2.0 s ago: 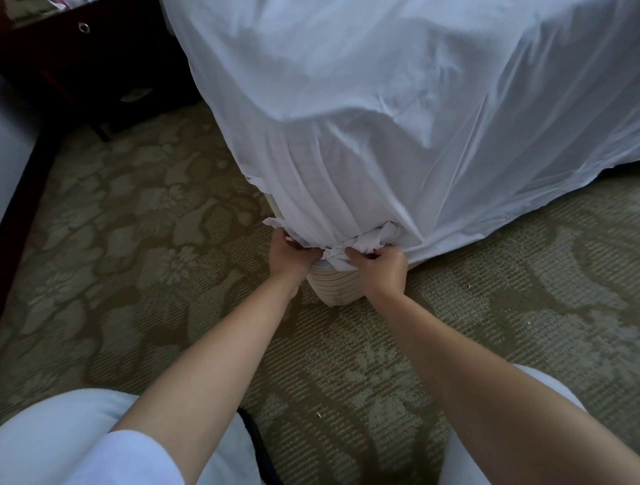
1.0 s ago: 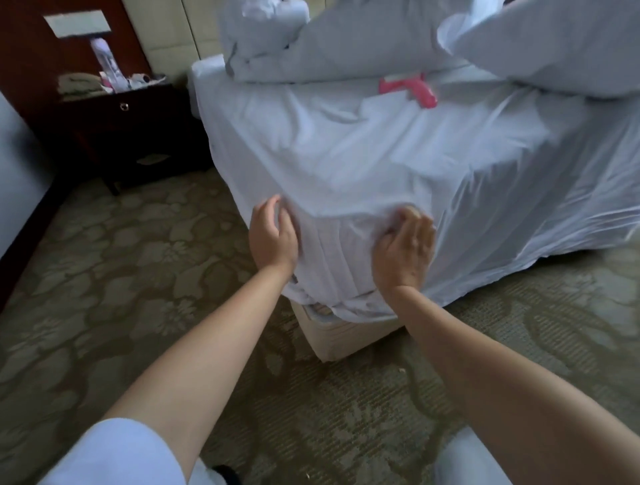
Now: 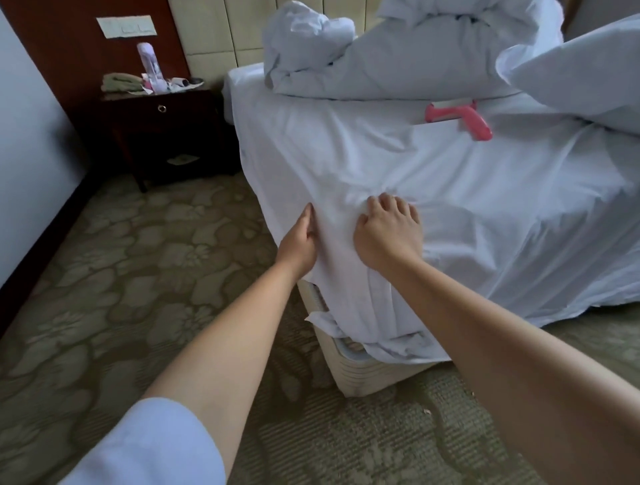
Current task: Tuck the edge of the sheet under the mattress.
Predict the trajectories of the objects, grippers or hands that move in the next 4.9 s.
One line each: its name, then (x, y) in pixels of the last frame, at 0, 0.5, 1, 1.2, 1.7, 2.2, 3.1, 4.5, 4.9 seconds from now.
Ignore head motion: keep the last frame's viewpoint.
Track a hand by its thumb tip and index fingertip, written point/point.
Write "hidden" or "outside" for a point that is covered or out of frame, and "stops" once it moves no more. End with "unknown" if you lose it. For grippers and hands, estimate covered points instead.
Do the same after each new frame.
white bed sheet: (420, 180) (375, 175) (339, 161) (333, 160) (340, 171) (350, 184) (346, 187) (338, 181) (338, 177)
left hand: (315, 226)/(307, 201) (311, 219)/(308, 169) (276, 184)/(294, 156) (270, 185)/(294, 158) (280, 241)/(286, 233) (284, 227)/(299, 239) (284, 240)/(285, 237) (270, 216)/(277, 219) (279, 215)/(278, 214)
right hand: (367, 213)/(371, 199) (321, 197)/(345, 170) (296, 200)/(312, 158) (296, 203)/(309, 157) (298, 245)/(294, 223) (288, 312)/(303, 283) (284, 270)/(300, 245) (276, 249)/(287, 229) (276, 257)/(285, 235)

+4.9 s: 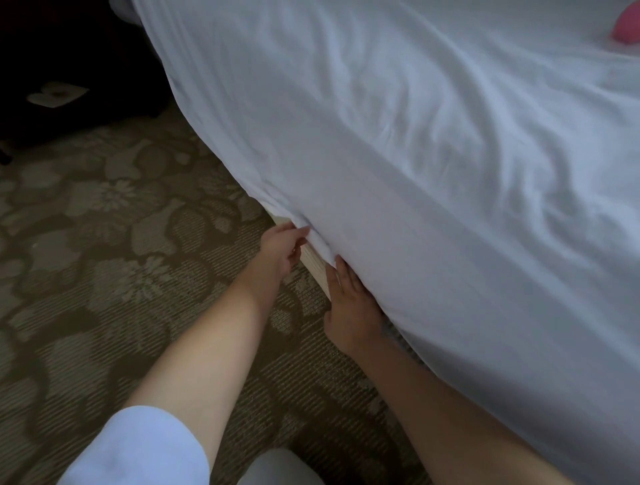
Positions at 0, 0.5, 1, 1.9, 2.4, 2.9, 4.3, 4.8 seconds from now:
white bed sheet: (425, 160) (414, 163) (406, 161) (391, 144) (391, 137) (383, 136) (332, 104) (325, 108)
left hand: (311, 231)/(307, 227) (316, 226)/(296, 220) (315, 234)/(305, 230) (275, 218)/(285, 196) (277, 222)/(295, 191) (269, 219)/(295, 193) (247, 174)/(265, 156) (248, 162)/(265, 157)
right hand: (332, 316)/(334, 270) (315, 288)/(325, 255) (325, 293)/(325, 253) (300, 272)/(311, 230) (297, 265)/(309, 221) (285, 253)/(300, 209) (257, 208)/(264, 170) (270, 226)/(268, 187)

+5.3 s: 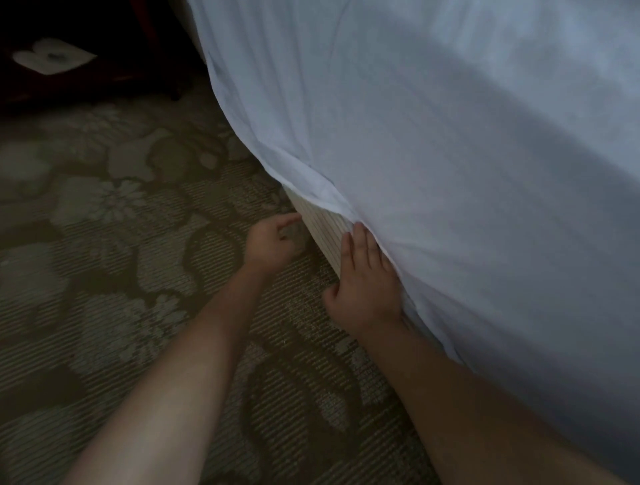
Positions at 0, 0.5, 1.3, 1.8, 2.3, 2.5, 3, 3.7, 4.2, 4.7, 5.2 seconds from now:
white bed sheet: (455, 155) (421, 173) (469, 135) (460, 127) (435, 149) (437, 136) (420, 120) (378, 113) (364, 81) (355, 82) (360, 82)
left hand: (289, 239)/(298, 213) (288, 244)/(304, 209) (333, 224)/(350, 196) (315, 206)/(355, 199) (297, 208)/(339, 202) (309, 207)/(339, 201) (315, 191)/(336, 190) (296, 165)/(320, 163) (281, 173)/(319, 157) (283, 179)/(319, 159) (298, 175)/(325, 160)
right hand: (333, 285)/(351, 250) (331, 281)/(348, 239) (331, 261)/(354, 213) (327, 291)/(346, 243) (337, 242)/(341, 230) (333, 240)/(345, 223) (333, 242)/(347, 214) (306, 231)/(334, 208) (311, 216)/(335, 201) (305, 219)/(336, 192) (312, 218)/(337, 190)

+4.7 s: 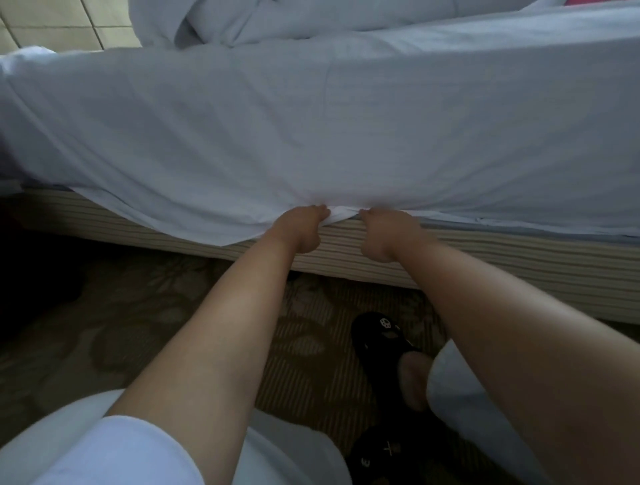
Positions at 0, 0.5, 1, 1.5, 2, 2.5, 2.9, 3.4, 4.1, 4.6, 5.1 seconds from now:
white bed sheet: (335, 125) (332, 127) (325, 118) (337, 119) (334, 116) (333, 120) (340, 121) (347, 124) (372, 121) (381, 122) (396, 123)
left hand: (313, 231)/(325, 200) (318, 223)/(326, 201) (322, 207)/(327, 211) (320, 213)/(315, 221) (318, 222)/(323, 198) (326, 218)/(331, 197) (328, 234)/(337, 203) (346, 238)/(355, 194) (397, 246)/(405, 200) (401, 248)/(401, 207) (410, 254)/(409, 200)
right hand: (363, 237)/(362, 207) (363, 236)/(358, 208) (360, 241)/(360, 225) (362, 242)/(362, 230) (351, 220)/(351, 203) (356, 238)/(349, 220) (384, 251)/(384, 231) (382, 253)/(386, 219) (415, 246)/(424, 214) (416, 252)/(426, 202) (474, 252)/(475, 232)

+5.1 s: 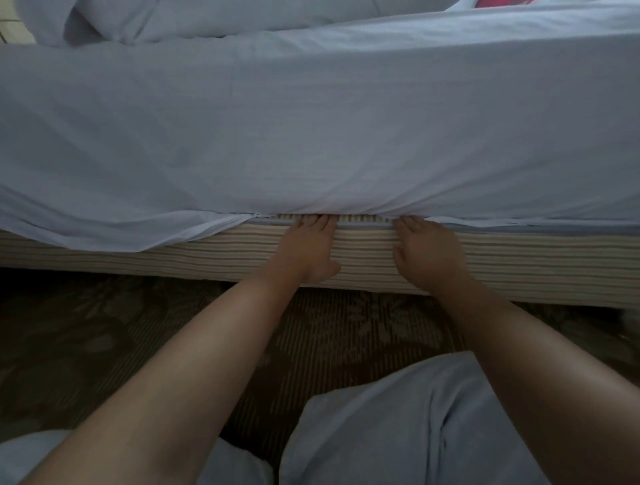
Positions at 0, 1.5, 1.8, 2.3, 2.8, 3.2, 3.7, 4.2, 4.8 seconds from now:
white bed sheet: (315, 125) (362, 123) (359, 123) (356, 123) (300, 124) (250, 125) (224, 124) (213, 126) (211, 129)
left hand: (342, 258)/(337, 202) (399, 255)/(399, 212) (396, 254)/(397, 210) (344, 257)/(349, 206) (289, 257)/(301, 207) (230, 250)/(234, 211) (217, 234)/(225, 226) (210, 222)/(206, 223) (198, 207)/(191, 209)
right hand: (402, 251)/(403, 231) (438, 257)/(442, 214) (427, 253)/(434, 211) (397, 266)/(393, 216) (347, 263)/(343, 236) (289, 259)/(290, 239) (256, 246)/(249, 204) (235, 250)/(241, 230) (230, 254)/(228, 211)

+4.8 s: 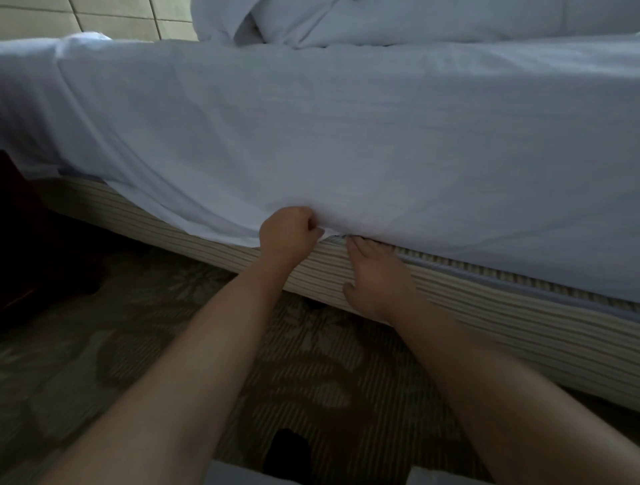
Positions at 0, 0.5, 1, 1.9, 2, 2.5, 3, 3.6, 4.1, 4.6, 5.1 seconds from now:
white bed sheet: (355, 145) (348, 143) (338, 136) (303, 134) (312, 136) (328, 136) (305, 133) (308, 130) (303, 133) (309, 139) (298, 134)
left hand: (319, 223)/(310, 224) (323, 223)/(310, 230) (306, 222)/(299, 227) (256, 227)/(272, 219) (249, 233)/(266, 220) (267, 236)/(276, 213) (267, 214)/(264, 216) (265, 206)/(262, 206) (272, 209)/(258, 210) (274, 216)/(258, 220) (274, 213)/(257, 216)
right hand: (346, 283)/(350, 234) (336, 286)/(332, 238) (328, 272)/(324, 221) (307, 256)/(308, 217) (307, 252)/(308, 215) (328, 295)/(322, 254) (277, 257)/(282, 214) (286, 265)/(295, 264) (288, 278)/(296, 261) (280, 272)/(275, 243) (276, 267)/(280, 248)

